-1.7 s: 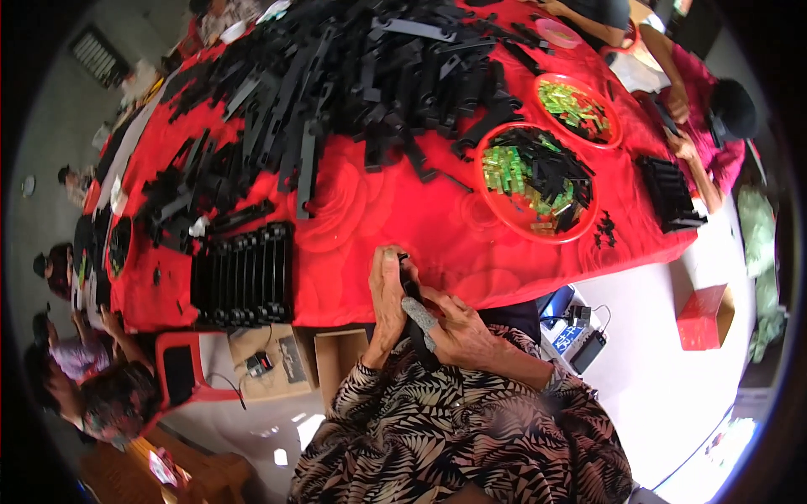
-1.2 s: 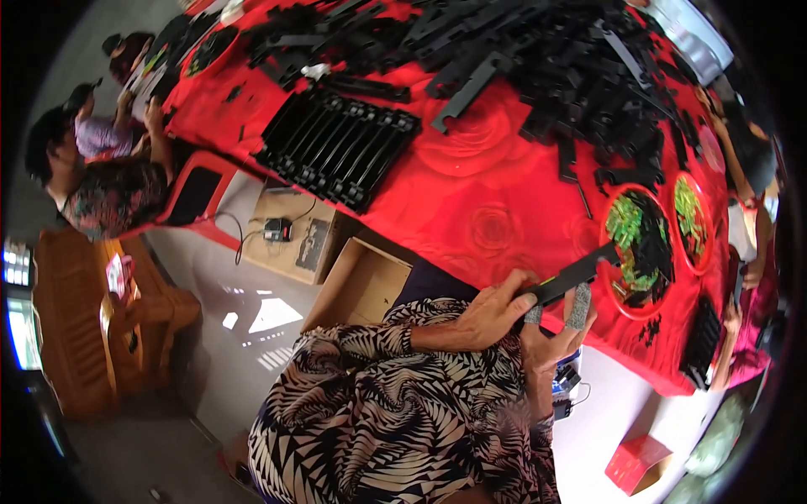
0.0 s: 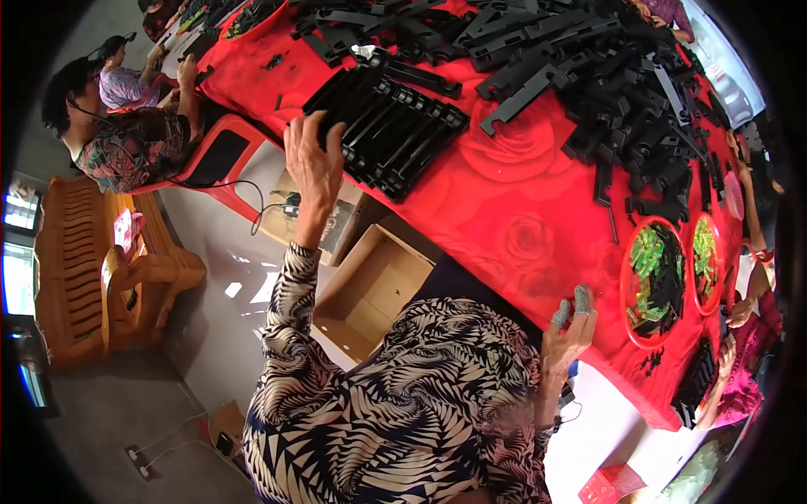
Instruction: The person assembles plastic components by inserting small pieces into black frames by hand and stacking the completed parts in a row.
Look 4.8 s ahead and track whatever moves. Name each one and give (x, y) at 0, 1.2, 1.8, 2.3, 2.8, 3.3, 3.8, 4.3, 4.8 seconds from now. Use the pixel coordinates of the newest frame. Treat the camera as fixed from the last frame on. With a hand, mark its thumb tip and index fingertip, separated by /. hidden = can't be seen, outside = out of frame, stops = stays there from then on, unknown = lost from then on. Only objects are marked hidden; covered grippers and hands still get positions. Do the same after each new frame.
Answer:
long black plastic frame: (520, 98) (520, 98) (520, 98) (520, 98) (520, 87) (490, 178) (565, 256) stops
left hand: (345, 127)/(332, 116) (328, 116)/(322, 109) (323, 111)/(319, 107) (462, 134)/(455, 111) (510, 115)/(495, 93) (483, 188)/(485, 184) (556, 238)/(568, 268) (557, 235)/(564, 264) (560, 244)/(567, 254)
right hand: (570, 302)/(580, 290) (568, 301)/(572, 292) (568, 304)/(573, 296) (556, 316)/(564, 309) (544, 313)/(560, 295) (582, 313)/(595, 301) (632, 324)/(634, 307) (628, 320)/(633, 305) (634, 327)/(636, 312)

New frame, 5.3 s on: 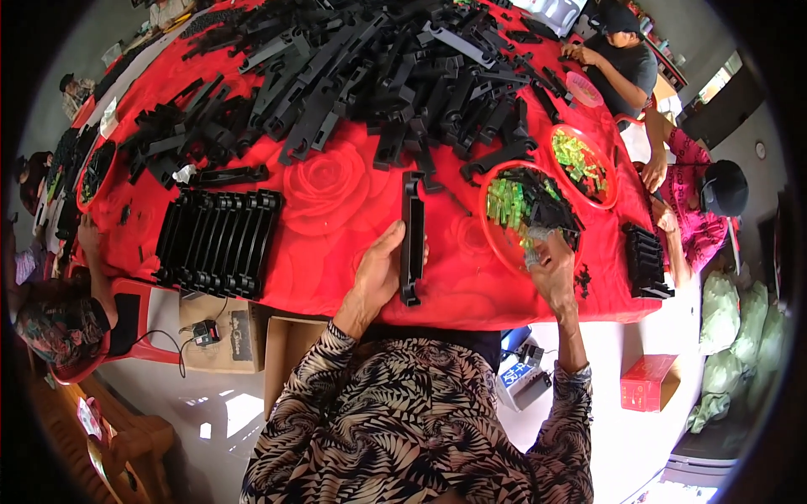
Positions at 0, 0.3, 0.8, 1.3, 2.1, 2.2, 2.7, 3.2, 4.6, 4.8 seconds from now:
long black plastic frame: (412, 238) (414, 231) (409, 240) (410, 242) (408, 254) (415, 261) (415, 270) (411, 262) stops
small translucent green insert: hidden (479, 252) (422, 249) (420, 244) (440, 246) (439, 247) (443, 262) (420, 264) hidden hidden
left hand: (400, 225)/(418, 227) (400, 215)/(416, 219) (397, 225)/(409, 225) (396, 230)/(408, 230) (416, 263)/(409, 233) (414, 274)/(418, 243) (413, 279)/(408, 260) (394, 266)/(405, 266) stops
right hand: (533, 260)/(533, 241) (483, 249)/(491, 229) (428, 244)/(434, 230) (428, 240)/(436, 229) (452, 248)/(466, 231) (452, 248)/(462, 234) (454, 256)/(460, 245) (429, 263)/(435, 250) (431, 273)/(430, 251) (432, 276)/(429, 250)

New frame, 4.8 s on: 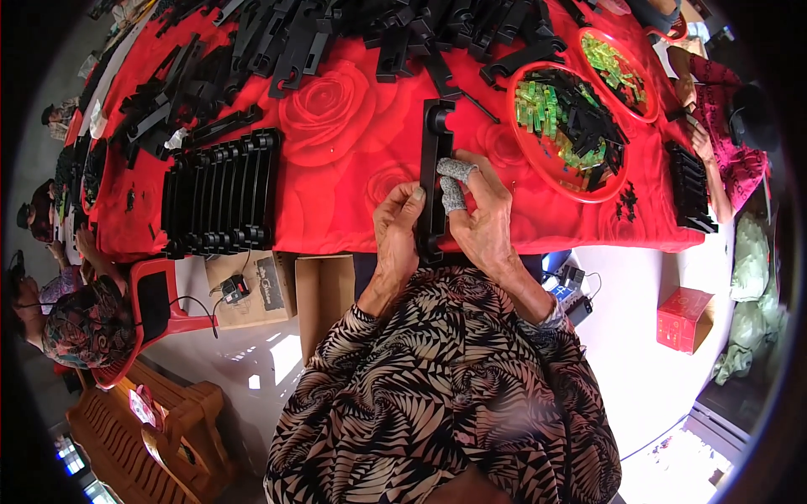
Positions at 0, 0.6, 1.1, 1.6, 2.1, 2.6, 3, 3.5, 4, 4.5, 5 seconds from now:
long black plastic frame: (432, 180) (435, 182) (450, 182) (446, 185) (446, 204) (431, 229) (435, 234) (436, 246) (437, 264) (441, 252) (446, 214)
left hand: (417, 189)/(424, 187) (419, 185)/(427, 190) (437, 192)/(441, 189) (441, 191)/(437, 185) (430, 227)/(421, 211) (407, 236)/(407, 211) (404, 238)/(403, 221) (405, 248)/(404, 228) (399, 265)/(411, 239) (403, 255)/(410, 224) (402, 218)/(398, 202)
right hand: (458, 199)/(450, 169) (449, 211)/(448, 177) (452, 212)/(457, 194) (452, 214)/(456, 194) (454, 240)/(437, 199) (444, 230)/(435, 198) (457, 241)/(451, 220) (461, 253)/(455, 233) (450, 270)/(441, 244) (448, 259)/(441, 228) (442, 266)/(438, 235)

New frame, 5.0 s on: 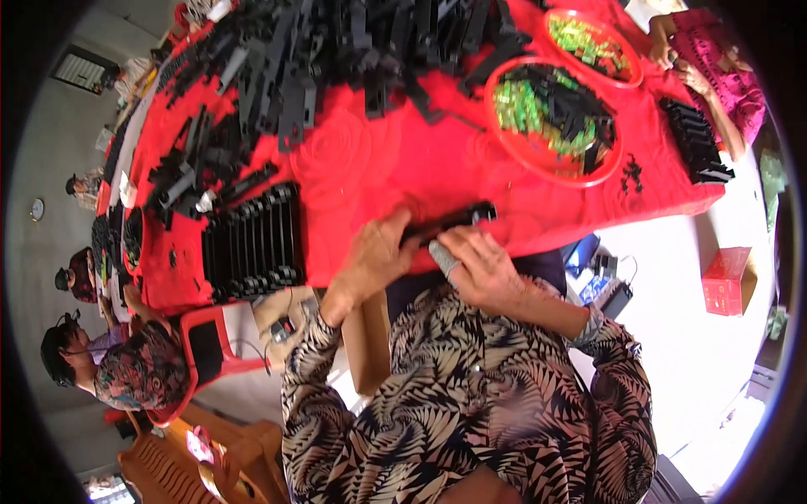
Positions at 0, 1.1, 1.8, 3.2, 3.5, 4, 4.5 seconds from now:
long black plastic frame: (435, 229) (443, 228) (452, 211) (436, 211) stops
small black plastic strip: hidden hidden hidden hidden (507, 170) (465, 191) (466, 198)
left hand: (414, 241)/(409, 227) (415, 248)/(429, 228) (421, 224)/(424, 211) (378, 210)/(375, 198) (450, 212)/(439, 182) (462, 206)/(457, 195) (457, 212)/(454, 203)
right hand: (457, 278)/(446, 249) (455, 272)/(447, 252) (493, 254)/(486, 227) (584, 158)/(578, 130) (521, 174)/(526, 139) (479, 199)/(481, 159) (482, 204)/(479, 165)

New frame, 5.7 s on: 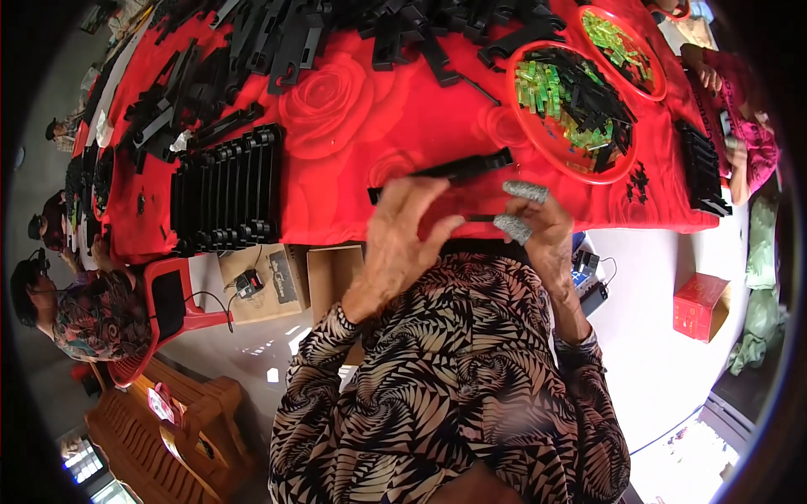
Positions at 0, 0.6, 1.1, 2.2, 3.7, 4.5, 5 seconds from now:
long black plastic frame: (441, 175) (440, 189) (435, 189) (449, 181) (435, 196) (436, 191) (450, 124)
small black plastic strip: (478, 218) (456, 195) (443, 197) hidden hidden hidden hidden
left hand: (453, 211)/(444, 187) (422, 214)/(414, 187) (433, 212)/(420, 178) (429, 195)/(419, 180) (410, 221)/(401, 211) (406, 218)/(404, 201) (424, 156)/(421, 156)
right hand: (494, 226)/(505, 189) (474, 192)/(482, 155) (459, 186)/(467, 152) (464, 191)/(468, 154) (440, 213)/(445, 190) (434, 212)/(437, 187) (480, 140)/(464, 106)

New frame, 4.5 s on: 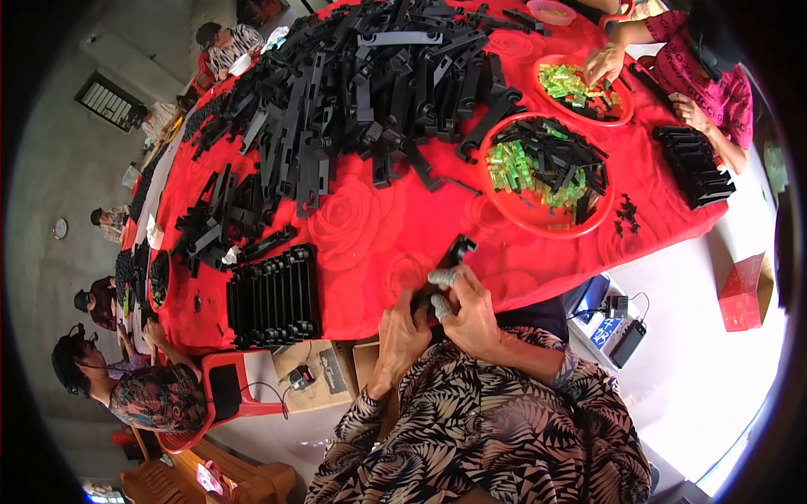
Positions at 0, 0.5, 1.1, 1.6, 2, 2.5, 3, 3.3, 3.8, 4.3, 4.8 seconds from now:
long black plastic frame: (436, 280) (430, 225) (431, 216) (446, 232) (447, 239) (460, 246) (437, 290) (423, 289) (426, 278) (429, 268) (425, 251)
left hand: (420, 306)/(416, 292) (420, 254)/(418, 254) (419, 251)/(420, 250) (429, 264)/(427, 255) (428, 269)/(424, 262) (445, 270)/(442, 268) (422, 300)/(410, 293) (417, 303)/(417, 300) (411, 295)/(416, 297) (411, 284)/(410, 280) (401, 270)/(399, 270)
right hand: (440, 297)/(435, 276) (455, 233)/(433, 210) (472, 206)/(469, 181) (458, 192)/(455, 162) (454, 209)/(454, 172) (462, 220)/(471, 170) (453, 295)/(445, 257) (451, 304)/(430, 284) (448, 312)/(430, 292) (450, 297)/(427, 271) (454, 268)/(434, 246)

